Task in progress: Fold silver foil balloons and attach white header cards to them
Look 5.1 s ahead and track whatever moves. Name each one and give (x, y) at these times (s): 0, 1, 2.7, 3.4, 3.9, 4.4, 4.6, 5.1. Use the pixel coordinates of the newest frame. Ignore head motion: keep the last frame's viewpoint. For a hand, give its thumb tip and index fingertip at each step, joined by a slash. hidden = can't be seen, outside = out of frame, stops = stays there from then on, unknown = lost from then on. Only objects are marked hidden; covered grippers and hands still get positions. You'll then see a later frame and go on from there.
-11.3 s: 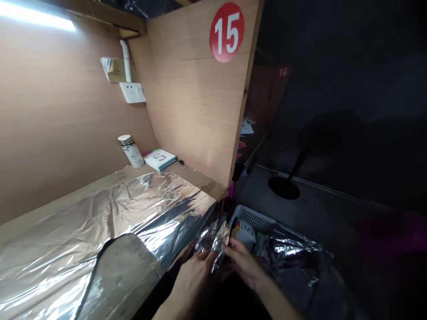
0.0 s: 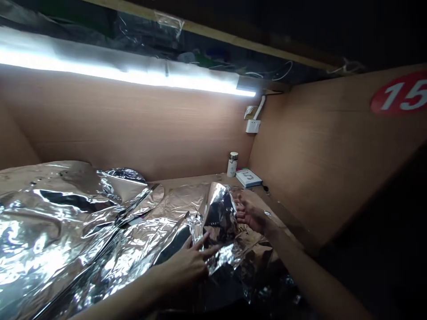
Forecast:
silver foil balloon: (213, 227) (207, 248) (231, 228) (235, 237) (234, 226) (240, 227) (239, 232) (246, 252)
left hand: (201, 285)/(206, 291) (167, 251)/(161, 232) (211, 229)/(204, 238) (207, 267)/(225, 253) (214, 208)/(210, 221) (239, 215)/(234, 214) (243, 223)/(233, 220) (239, 244)/(238, 245)

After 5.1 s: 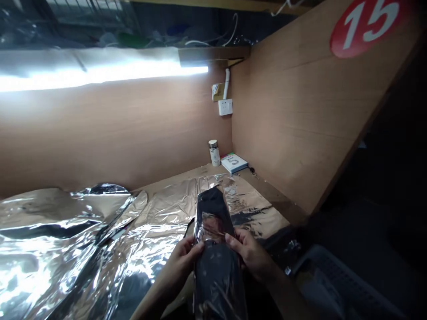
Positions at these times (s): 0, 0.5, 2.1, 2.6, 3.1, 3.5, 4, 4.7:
silver foil balloon: (217, 249) (212, 287) hidden hidden outside outside outside outside
white header card sleeve with colorful stripe: hidden hidden outside hidden outside (151, 302) (161, 307) (172, 308)
left hand: (206, 243)/(211, 242) (180, 260)/(183, 264) outside unknown
right hand: (225, 236)/(219, 241) (208, 237)/(206, 246) unknown

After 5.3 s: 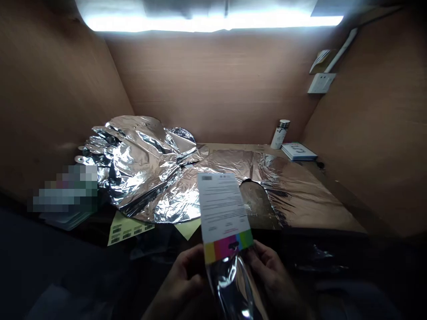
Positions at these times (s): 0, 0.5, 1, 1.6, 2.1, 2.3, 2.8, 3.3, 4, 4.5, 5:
silver foil balloon: (234, 286) (217, 245) (209, 225) (211, 219) (223, 217) hidden hidden hidden hidden hidden hidden
white header card sleeve with colorful stripe: (223, 218) (190, 193) (200, 190) (200, 188) (211, 195) (227, 197) (233, 209) (233, 205) (230, 200) (234, 197) (237, 193)
left hand: (206, 266)/(218, 258) (180, 198)/(212, 186) (184, 197)/(218, 185) (186, 198)/(212, 182) (198, 199)/(231, 190) (218, 199)/(230, 192) (249, 200)/(244, 186) (237, 242)/(235, 215) (228, 214)/(225, 222) (230, 212)/(233, 207) (242, 210)/(237, 210)
right hand: (245, 252)/(235, 246) (248, 250)/(239, 218) (216, 246)/(205, 230) (204, 260)/(205, 228) (211, 265)/(214, 226) (221, 247)/(222, 218) (238, 259)/(230, 232) (248, 235)/(239, 215) (245, 214)/(245, 211) (244, 234)/(237, 216) (248, 234)/(240, 215)

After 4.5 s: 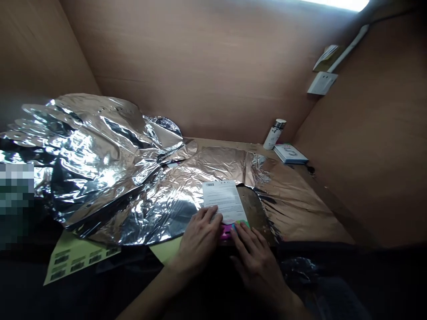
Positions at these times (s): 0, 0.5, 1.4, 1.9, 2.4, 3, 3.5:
left hand: (219, 227)/(223, 220) (233, 224)/(227, 223) (187, 270)/(186, 231) (154, 236)/(164, 229) (171, 240)/(172, 216) stops
right hand: (235, 253)/(228, 233) (238, 254)/(231, 231) (227, 242)/(223, 226) (178, 251)/(171, 250) (204, 242)/(192, 243) (202, 246)/(197, 250) (204, 237)/(200, 241)

